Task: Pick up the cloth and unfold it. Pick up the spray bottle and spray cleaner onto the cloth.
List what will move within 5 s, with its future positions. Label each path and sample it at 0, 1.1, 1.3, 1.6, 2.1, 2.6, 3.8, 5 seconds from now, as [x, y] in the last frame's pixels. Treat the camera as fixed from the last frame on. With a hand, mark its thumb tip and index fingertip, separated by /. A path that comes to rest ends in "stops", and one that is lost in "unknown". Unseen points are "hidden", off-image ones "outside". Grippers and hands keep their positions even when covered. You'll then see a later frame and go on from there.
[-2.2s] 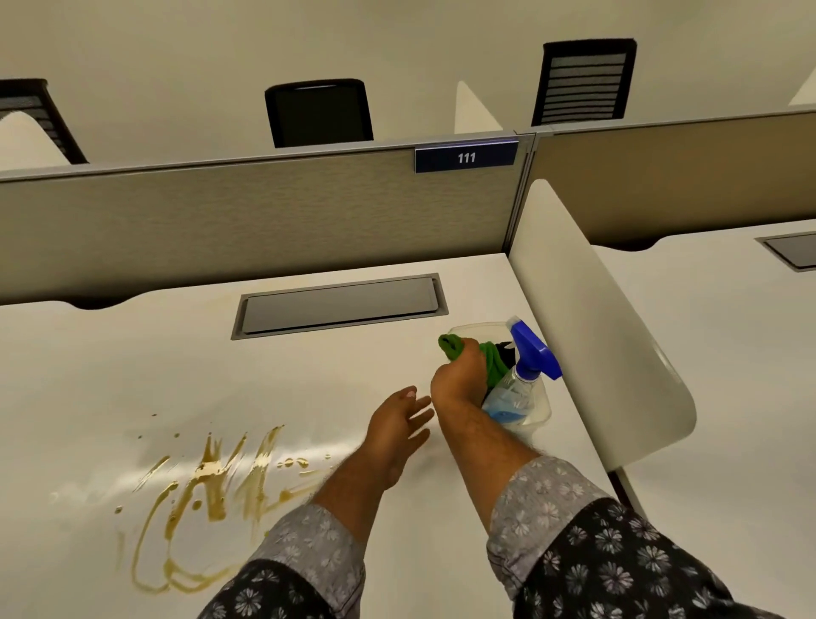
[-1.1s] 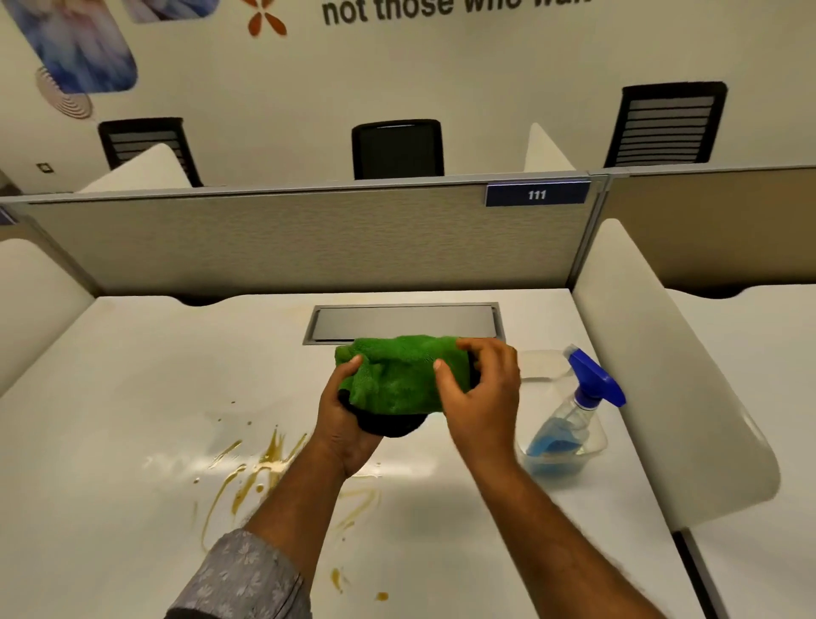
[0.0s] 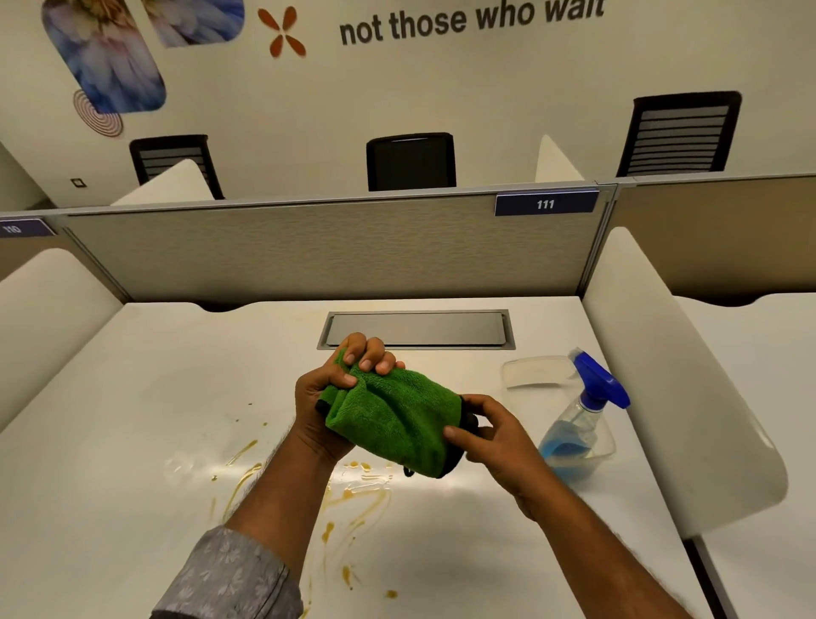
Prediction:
green cloth with black trim: [395, 415] [421, 428] [424, 421] [418, 415] [416, 407] [415, 406] [424, 429] [442, 485]
clear spray bottle with blue nozzle: [576, 421] [571, 415] [560, 431] [525, 518] [516, 517] [508, 505] [570, 457] [619, 463]
left hand: [366, 382]/[356, 363] [396, 382]/[387, 362] [394, 378]/[386, 356] [403, 372]/[396, 352] [397, 367]/[386, 345] [401, 365]/[391, 345] [394, 392]/[388, 370] [409, 443]/[405, 419]
right hand: [449, 429]/[457, 407] [556, 369]/[568, 347] [527, 376]/[528, 366] [471, 405]/[466, 403] [464, 420]/[458, 423] [450, 418]/[456, 409] [580, 367]/[566, 358] [593, 505]/[630, 509]

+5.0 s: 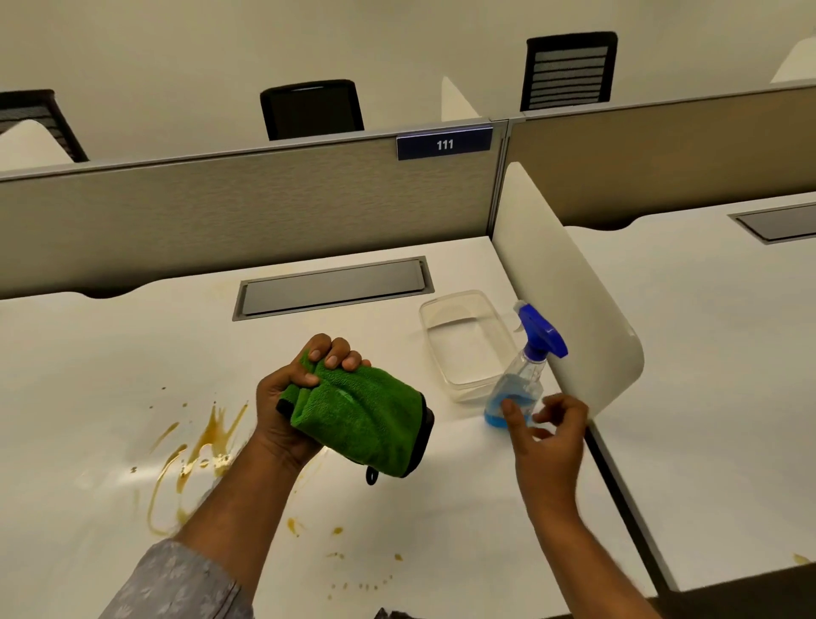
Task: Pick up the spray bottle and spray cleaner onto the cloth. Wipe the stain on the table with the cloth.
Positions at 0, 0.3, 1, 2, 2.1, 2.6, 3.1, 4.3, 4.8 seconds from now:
green cloth with black trim: [358, 416] [304, 475] [180, 563] [176, 530] [162, 530] [204, 476] [290, 417] [123, 523] [309, 512]
left hand: [321, 383]/[315, 362] [260, 432]/[265, 406] [124, 500]/[172, 491] [153, 489]/[172, 455] [150, 484]/[171, 453] [123, 417]/[130, 399] [106, 425]/[110, 403] [100, 425]/[105, 399] [98, 427]/[106, 402]
right hand: [496, 407]/[528, 405] [364, 463]/[343, 448] [211, 583]/[236, 507] [169, 540]/[194, 507] [162, 521]/[181, 500] [228, 473]/[223, 457] [262, 439]/[286, 413] [108, 590]/[129, 534] [268, 551]/[312, 508]

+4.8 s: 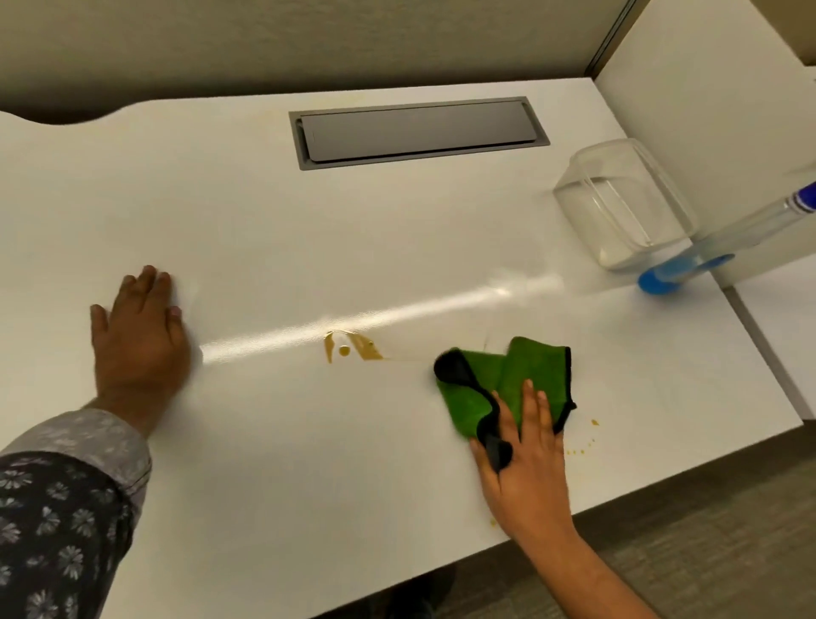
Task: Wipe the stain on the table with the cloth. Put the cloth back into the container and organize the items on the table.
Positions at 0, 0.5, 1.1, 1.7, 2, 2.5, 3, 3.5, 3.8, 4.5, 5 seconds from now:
green cloth with black trim: [506, 389] [294, 342] [491, 410] [496, 456] [429, 474] [564, 313] [294, 379] [347, 447] [355, 413] [355, 344] [436, 343]
left hand: [166, 313]/[156, 280] [165, 313]/[153, 279] [225, 343]/[200, 293] [247, 364]/[219, 312] [246, 363]/[218, 311] [246, 361]/[221, 312] [234, 357]/[220, 309] [232, 357]/[222, 310] [230, 357]/[229, 312] [233, 348]/[283, 336] [378, 306]/[378, 317]
right hand: [472, 433]/[500, 386] [275, 406]/[289, 356] [459, 463]/[488, 420] [431, 490]/[482, 461] [418, 551]/[439, 478] [530, 345]/[563, 318] [320, 457]/[302, 395] [379, 434]/[357, 422] [393, 379]/[361, 390] [408, 306]/[367, 314] [476, 282]/[450, 291]

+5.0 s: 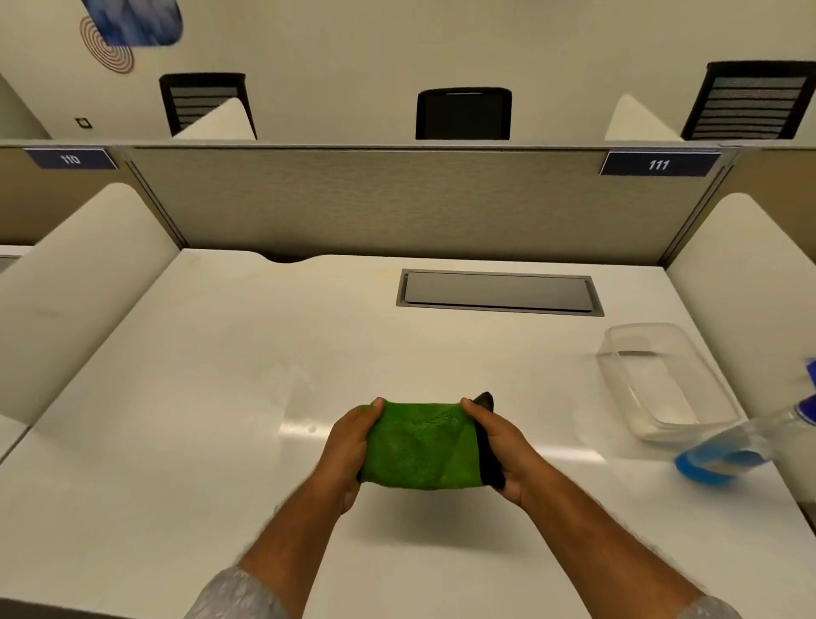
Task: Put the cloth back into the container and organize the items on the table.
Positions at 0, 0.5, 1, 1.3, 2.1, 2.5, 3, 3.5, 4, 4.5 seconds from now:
green cloth with black trim: [428, 444] [520, 434] [595, 377] [644, 336] [662, 345] [696, 354] stops
clear spray bottle with blue nozzle: [752, 442] [752, 442] [752, 442] [752, 442] [752, 442] [752, 442] [757, 436] [747, 431] [713, 366] [687, 390]
left hand: [388, 402]/[392, 412] [467, 451]/[472, 421] [540, 368]/[538, 365] [597, 342]/[577, 325] [639, 347]/[611, 326] [628, 395]/[625, 370] [730, 466]/[718, 425] [757, 454]/[726, 424] [713, 390]/[694, 367] [685, 407]/[664, 388]
right hand: [457, 404]/[456, 411] [544, 432]/[534, 399] [621, 349]/[622, 348] [676, 348]/[696, 331] [653, 366]/[682, 357] [645, 418]/[665, 396] [733, 475]/[774, 471] [748, 463]/[777, 441] [714, 398]/[743, 375] [686, 407]/[713, 393]

